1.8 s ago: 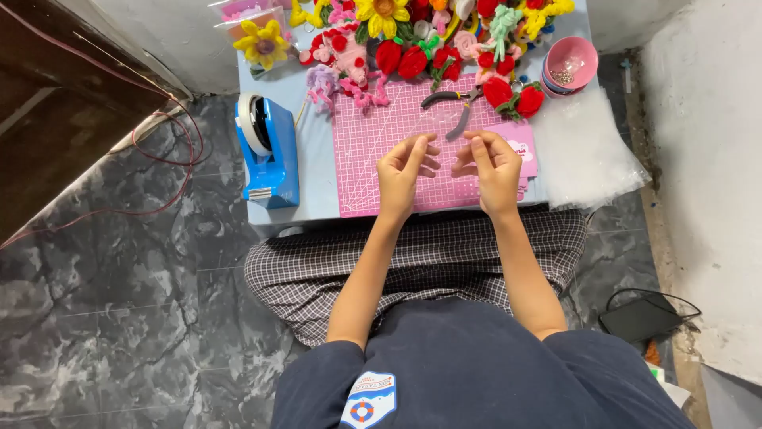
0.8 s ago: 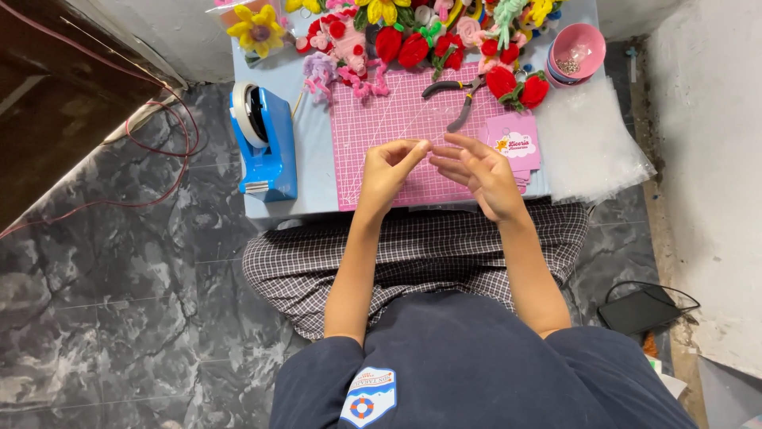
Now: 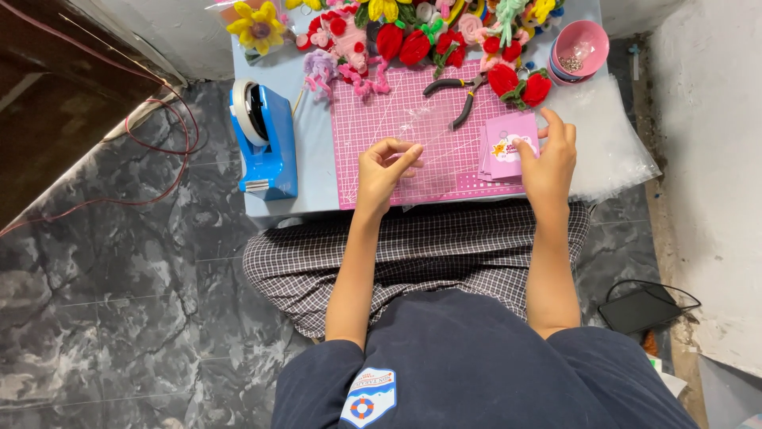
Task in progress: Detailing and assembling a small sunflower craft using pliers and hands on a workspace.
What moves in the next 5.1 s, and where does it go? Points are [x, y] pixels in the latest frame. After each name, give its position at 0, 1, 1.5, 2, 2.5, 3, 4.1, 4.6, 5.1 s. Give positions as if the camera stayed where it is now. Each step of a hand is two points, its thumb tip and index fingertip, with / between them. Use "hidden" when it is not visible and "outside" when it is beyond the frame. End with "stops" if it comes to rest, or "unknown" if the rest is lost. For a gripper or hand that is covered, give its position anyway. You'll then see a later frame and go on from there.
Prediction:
clear plastic sleeve: [419, 129] [416, 167] [417, 171] [432, 169] [430, 150] [435, 154] [430, 126] [403, 96] [378, 59]
pink logo card: [512, 145] [486, 109] [484, 121] [452, 155] [435, 150] [427, 158] [421, 140] [401, 108] [379, 69]
left hand: [421, 148]/[414, 151] [431, 168]/[425, 167] [422, 160]/[423, 165] [436, 156]/[435, 146] [410, 152]/[399, 131] [421, 154]/[408, 130] [412, 145]/[398, 134] [382, 113]/[375, 102] [361, 68]/[339, 56]
right hand: [518, 144]/[542, 115] [496, 120]/[503, 84] [502, 124]/[499, 102] [451, 151]/[459, 145] [459, 139]/[457, 136] [452, 150]/[454, 150] [436, 139]/[440, 130] [435, 135]/[445, 114] [429, 149]/[430, 137]

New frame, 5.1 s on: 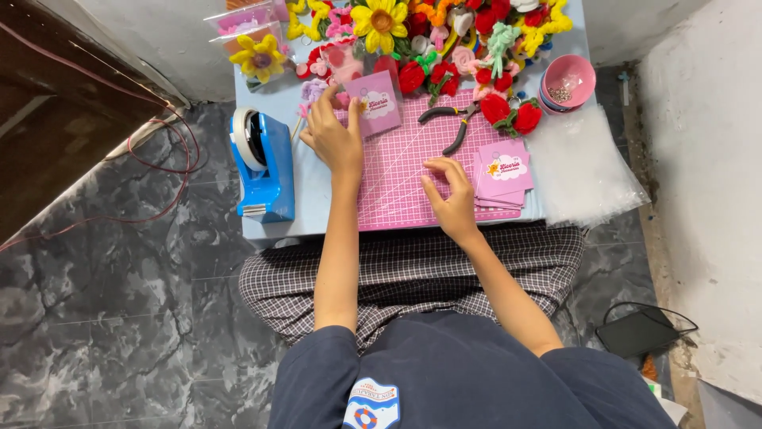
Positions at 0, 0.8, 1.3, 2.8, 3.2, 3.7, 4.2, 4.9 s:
yellow pipe-cleaner craft with red center and green leaves: [544, 24] [544, 24] [540, 25] [482, 60] [440, 107] [462, 88] [456, 83] [426, 104]
left hand: [358, 98]/[337, 88] [350, 98]/[334, 91] [356, 111]/[357, 104] [409, 121]/[406, 109] [435, 122]/[437, 114] [393, 108]/[403, 118] [449, 98]/[447, 103] [391, 94]/[401, 93]
right hand: [423, 176]/[424, 165] [426, 175]/[423, 168] [554, 32]/[555, 12] [493, 70]/[493, 65] [455, 126]/[450, 116] [475, 101]/[473, 91] [445, 107]/[444, 94] [435, 100]/[433, 91]

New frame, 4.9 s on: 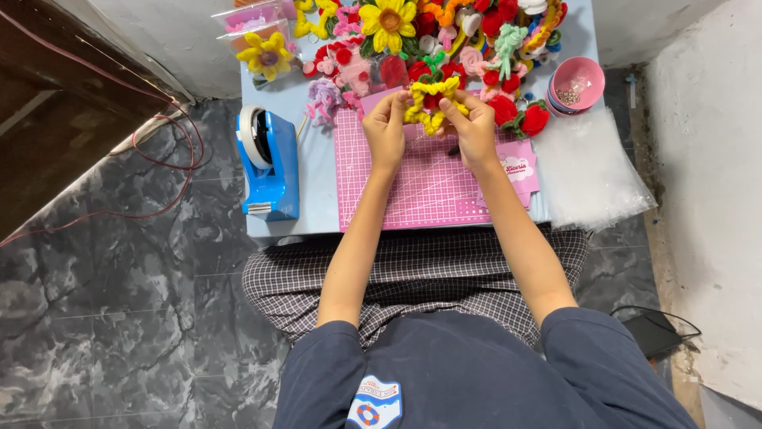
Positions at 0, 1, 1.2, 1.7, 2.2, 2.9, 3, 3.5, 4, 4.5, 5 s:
yellow pipe-cleaner craft with red center and green leaves: [435, 102] [437, 107] [446, 98] [434, 106] [433, 109] [439, 105] [438, 105] [431, 114] [406, 109] stops
black-handled pliers: [455, 149] [455, 149] [455, 149] [455, 149] [455, 149] [455, 149] [455, 149] [455, 149] [455, 149] [453, 113] [447, 121]
left hand: [399, 92]/[409, 92] [409, 99]/[402, 71] [416, 105]/[413, 90] [406, 99]/[415, 96] [421, 103]/[417, 101] [428, 104]/[419, 80] [429, 106]/[425, 93] [431, 111]/[428, 105] [411, 99]/[405, 97] [418, 103]/[399, 88] [409, 101]/[395, 89]
right hand: [443, 99]/[441, 89] [450, 102]/[448, 96] [462, 94]/[457, 92] [452, 100]/[443, 94] [450, 102]/[442, 94] [457, 99]/[451, 89] [455, 101]/[458, 88] [441, 110]/[446, 100] [455, 95]/[461, 94] [448, 146]/[461, 111] [432, 143]/[439, 106]

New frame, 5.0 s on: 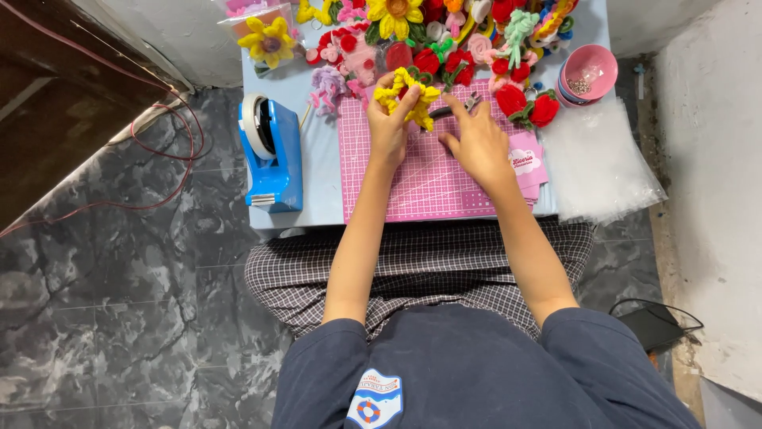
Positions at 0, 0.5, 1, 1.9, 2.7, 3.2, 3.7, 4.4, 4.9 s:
yellow pipe-cleaner craft with red center and green leaves: [407, 97] [405, 97] [414, 100] [421, 108] [424, 113] [428, 116] stops
black-handled pliers: [463, 110] [476, 111] [480, 111] [440, 123] [428, 120] [430, 128] [445, 127] [426, 131] [436, 132]
left hand: [416, 89]/[402, 77] [413, 92]/[405, 77] [424, 98]/[416, 79] [433, 108]/[427, 88] [437, 115]/[434, 99] [439, 119]/[435, 107] [437, 118]/[437, 105] [436, 115]/[437, 104] [440, 120]/[434, 111]
right hand: [439, 134]/[447, 96] [473, 110]/[482, 89] [532, 100]/[497, 91] [443, 167]/[463, 112] [459, 144]/[478, 121] [473, 140]/[481, 115] [475, 135]/[481, 114] [473, 132]/[477, 112] [477, 138]/[479, 112]

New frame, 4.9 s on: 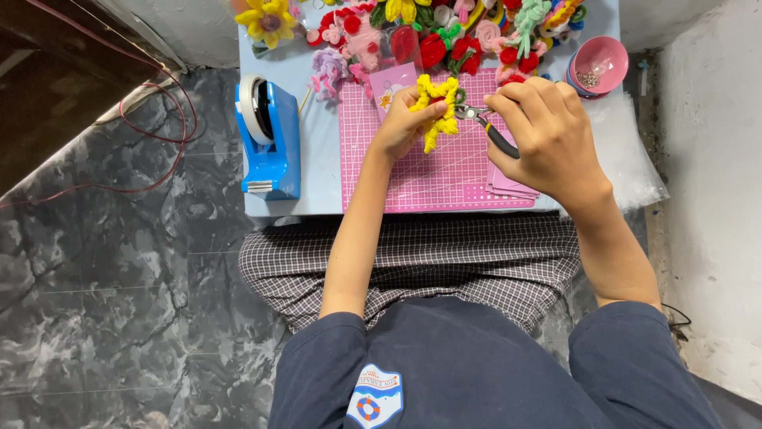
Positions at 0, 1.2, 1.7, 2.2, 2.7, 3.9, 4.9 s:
black-handled pliers: [486, 119] [486, 127] [488, 125] [488, 137] [482, 130] [481, 139] [483, 142]
left hand: [448, 108]/[443, 99] [447, 111]/[448, 94] [452, 123]/[449, 93] [451, 117]/[447, 89] [454, 119]/[451, 91] stops
right hand: [488, 129]/[493, 101] [485, 131]/[491, 118] [486, 126]/[493, 113] [485, 146]/[497, 125] [477, 140]/[492, 118] [474, 148]/[492, 127] [476, 147]/[489, 133]

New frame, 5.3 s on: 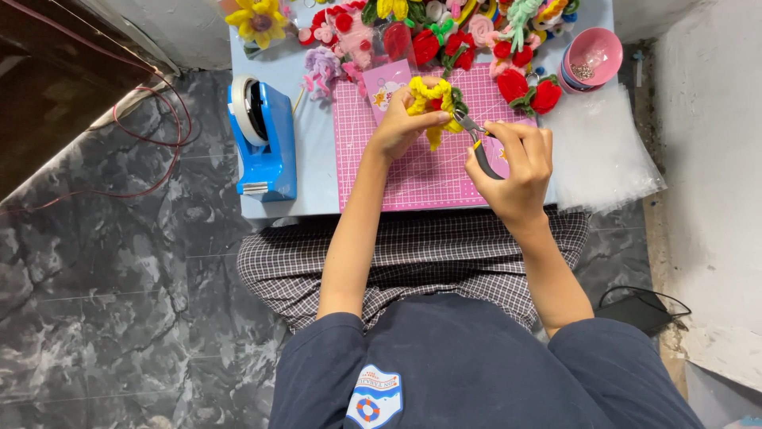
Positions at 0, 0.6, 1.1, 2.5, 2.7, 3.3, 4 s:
black-handled pliers: [479, 136] [480, 135] [479, 133] [481, 129] [479, 127] [475, 132] [478, 119]
left hand: [451, 119]/[450, 91] [451, 120]/[449, 90] [451, 120]/[449, 91] [452, 116]/[446, 78] [446, 104]/[440, 78] [443, 109]/[441, 80] [438, 100]/[433, 78]
right hand: [476, 142]/[488, 125] [476, 143]/[490, 124] [477, 140]/[488, 121] [474, 135]/[479, 130] [472, 131]/[471, 130] [483, 125]/[463, 141] [470, 128]/[490, 107]

